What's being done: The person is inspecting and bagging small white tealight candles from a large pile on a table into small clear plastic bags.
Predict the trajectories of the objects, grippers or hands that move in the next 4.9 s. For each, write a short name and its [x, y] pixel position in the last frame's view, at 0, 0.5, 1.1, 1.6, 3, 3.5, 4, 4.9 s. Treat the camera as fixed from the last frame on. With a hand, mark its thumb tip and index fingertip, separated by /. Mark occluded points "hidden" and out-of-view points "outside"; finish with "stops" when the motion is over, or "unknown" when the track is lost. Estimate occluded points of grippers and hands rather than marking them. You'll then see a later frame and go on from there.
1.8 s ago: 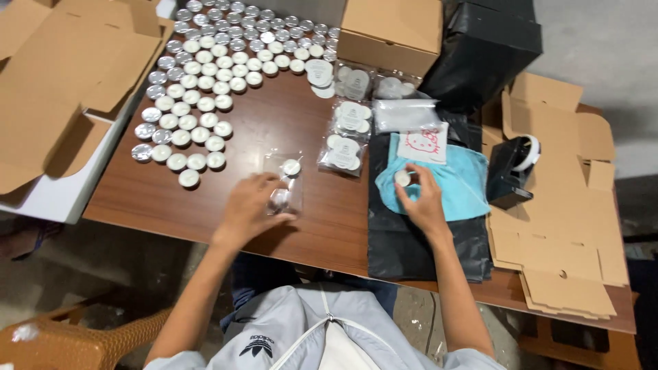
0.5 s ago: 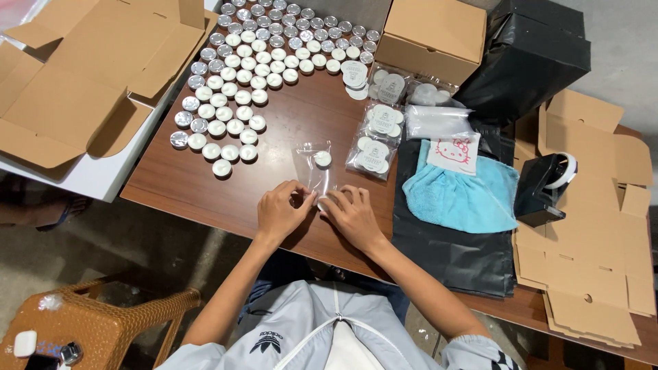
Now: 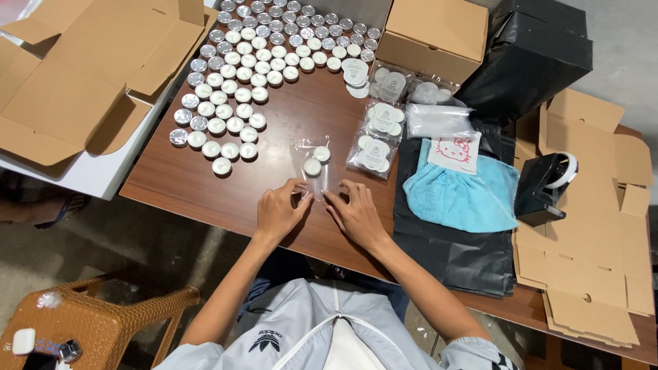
white tealight candle: [313, 166] [315, 175] [310, 154] stops
white tealight candle: [248, 150] [248, 150] [248, 150] [250, 149] [439, 197] [465, 196] [456, 207] [454, 209]
left hand: [309, 196]/[305, 187] [311, 211]/[311, 207] [308, 208]/[307, 203] [263, 163]/[256, 144] [427, 208]/[435, 179] [425, 202]/[435, 181] [424, 206]/[448, 193] [422, 204]/[442, 195]
right hand: [329, 205]/[329, 196] [323, 189]/[326, 187] [326, 179]/[331, 177] [375, 184]/[377, 177] [435, 204]/[440, 188] [459, 198]/[468, 187] [452, 212]/[455, 197] [452, 213]/[453, 198]

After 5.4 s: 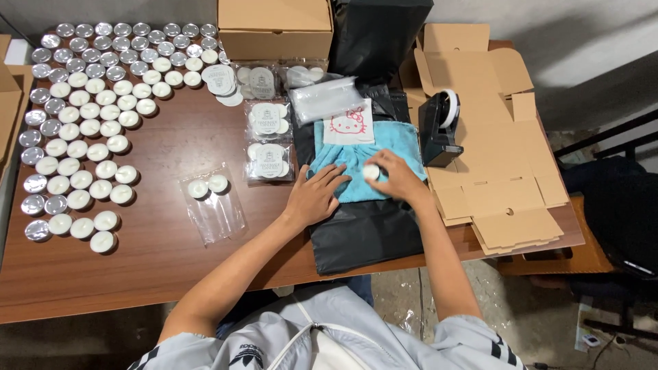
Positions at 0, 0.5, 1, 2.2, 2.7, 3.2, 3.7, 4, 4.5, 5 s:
right hand: [366, 181]/[364, 165] [360, 185]/[363, 171] [363, 183]/[367, 170] [363, 187]/[364, 174] [364, 178]/[361, 161] [360, 182]/[363, 168] [364, 186]/[363, 173] [362, 184]/[363, 180] [364, 177]/[364, 163] [362, 185]/[358, 164]

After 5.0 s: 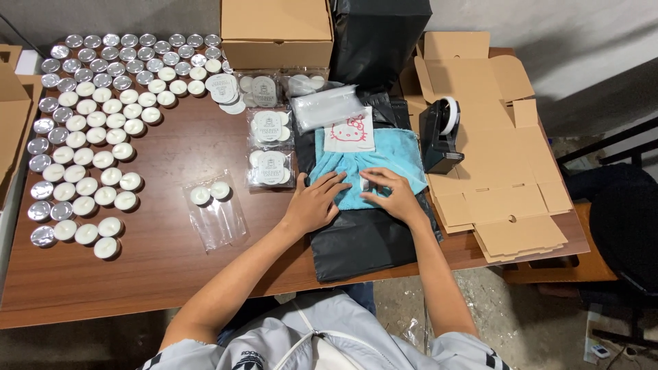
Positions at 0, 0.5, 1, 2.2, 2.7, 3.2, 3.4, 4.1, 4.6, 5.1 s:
white tealight candle: [366, 185] [368, 177] [368, 176] [232, 231] [210, 207] [224, 197] [223, 197] stops
white tealight candle: [131, 182] [131, 182] [131, 182] [131, 182] [131, 182] [131, 182] [131, 182] [132, 182] [167, 188] [334, 191]
left hand: [332, 201]/[348, 186] [331, 201]/[348, 186] [333, 203]/[346, 184] [215, 238]/[213, 234] [213, 237]/[211, 234] [210, 236]/[209, 233] [209, 235]/[207, 232] [143, 201]/[130, 184] [173, 199]/[161, 184] [331, 200]/[327, 176]
right hand: [362, 192]/[358, 172] [368, 186]/[368, 169] [363, 186]/[364, 168] [228, 242]/[233, 233] [223, 248]/[220, 234] [219, 242]/[214, 212] [218, 243]/[209, 207] [309, 182]/[314, 182] [364, 170]/[369, 169] [367, 175]/[374, 168]

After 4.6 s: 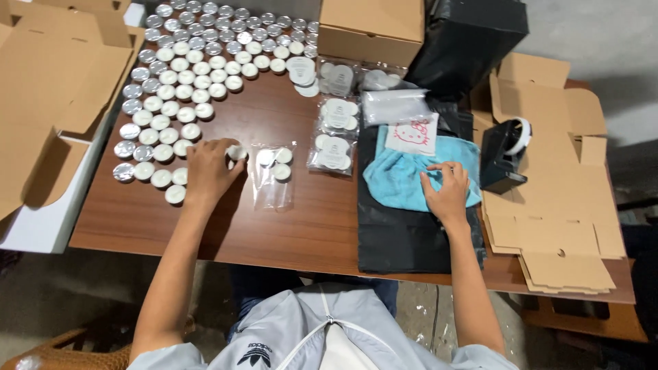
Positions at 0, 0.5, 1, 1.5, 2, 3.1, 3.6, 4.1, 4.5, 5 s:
white tealight candle: [236, 152] [389, 187] [400, 172] [400, 174] [397, 176] [396, 177] [400, 183] [396, 178] [410, 172] [403, 180]
left hand: [242, 163]/[236, 146] [385, 195]/[389, 171] [382, 197]/[380, 180] stops
right hand: [424, 173]/[429, 172] [423, 179]/[431, 173] [396, 179]/[402, 166] [396, 178]/[400, 164] [395, 185]/[399, 174] [391, 183]/[396, 167] [394, 194]/[399, 172] [391, 185]/[394, 171] [407, 180]/[414, 159] [404, 184]/[398, 170]

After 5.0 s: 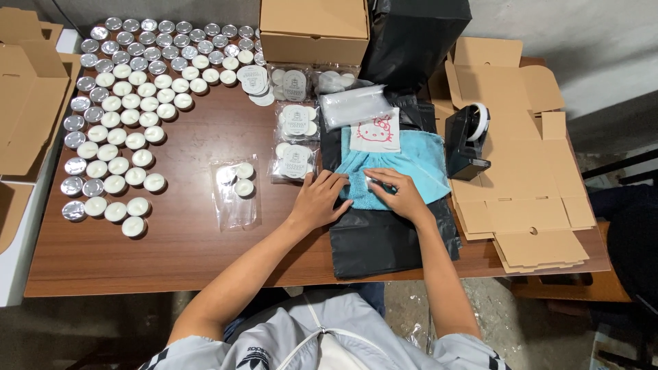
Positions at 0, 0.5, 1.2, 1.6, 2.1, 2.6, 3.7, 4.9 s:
white tealight candle: [369, 181] [376, 169] [370, 172] [371, 180] [374, 170] [369, 176] [242, 219] [227, 192]
left hand: [349, 199]/[346, 185] [350, 199]/[347, 184] [350, 198]/[347, 185] [350, 199]/[347, 185] [350, 198]/[347, 185] [350, 198]/[347, 184] [222, 220]/[220, 219] [228, 236]/[219, 215]
right hand: [370, 185]/[362, 172] [373, 180]/[376, 163] [367, 183]/[369, 165] [367, 188]/[367, 169] [370, 178]/[371, 162] [364, 184]/[366, 168] [241, 229]/[239, 223] [265, 227]/[257, 212]

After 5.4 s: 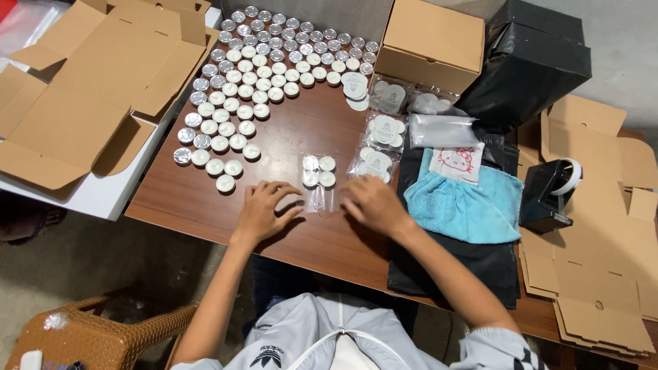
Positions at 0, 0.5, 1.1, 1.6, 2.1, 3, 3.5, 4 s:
round white paper label: [355, 85] [353, 82] [352, 84] [339, 180] [331, 202] [315, 184] [316, 174] [317, 164]
left hand: [303, 208]/[300, 195] [298, 209]/[298, 199] [293, 199]/[293, 190] [323, 180]/[320, 170] [320, 215]/[313, 191] [309, 202]/[306, 197] [306, 198]/[303, 198] [305, 195]/[304, 194]
right hand: [342, 200]/[343, 194] [345, 103]/[354, 96] [365, 85]/[369, 84] [352, 178]/[353, 176] [345, 208]/[341, 205] [323, 196]/[327, 194] [312, 210]/[319, 188] [311, 211]/[322, 174]

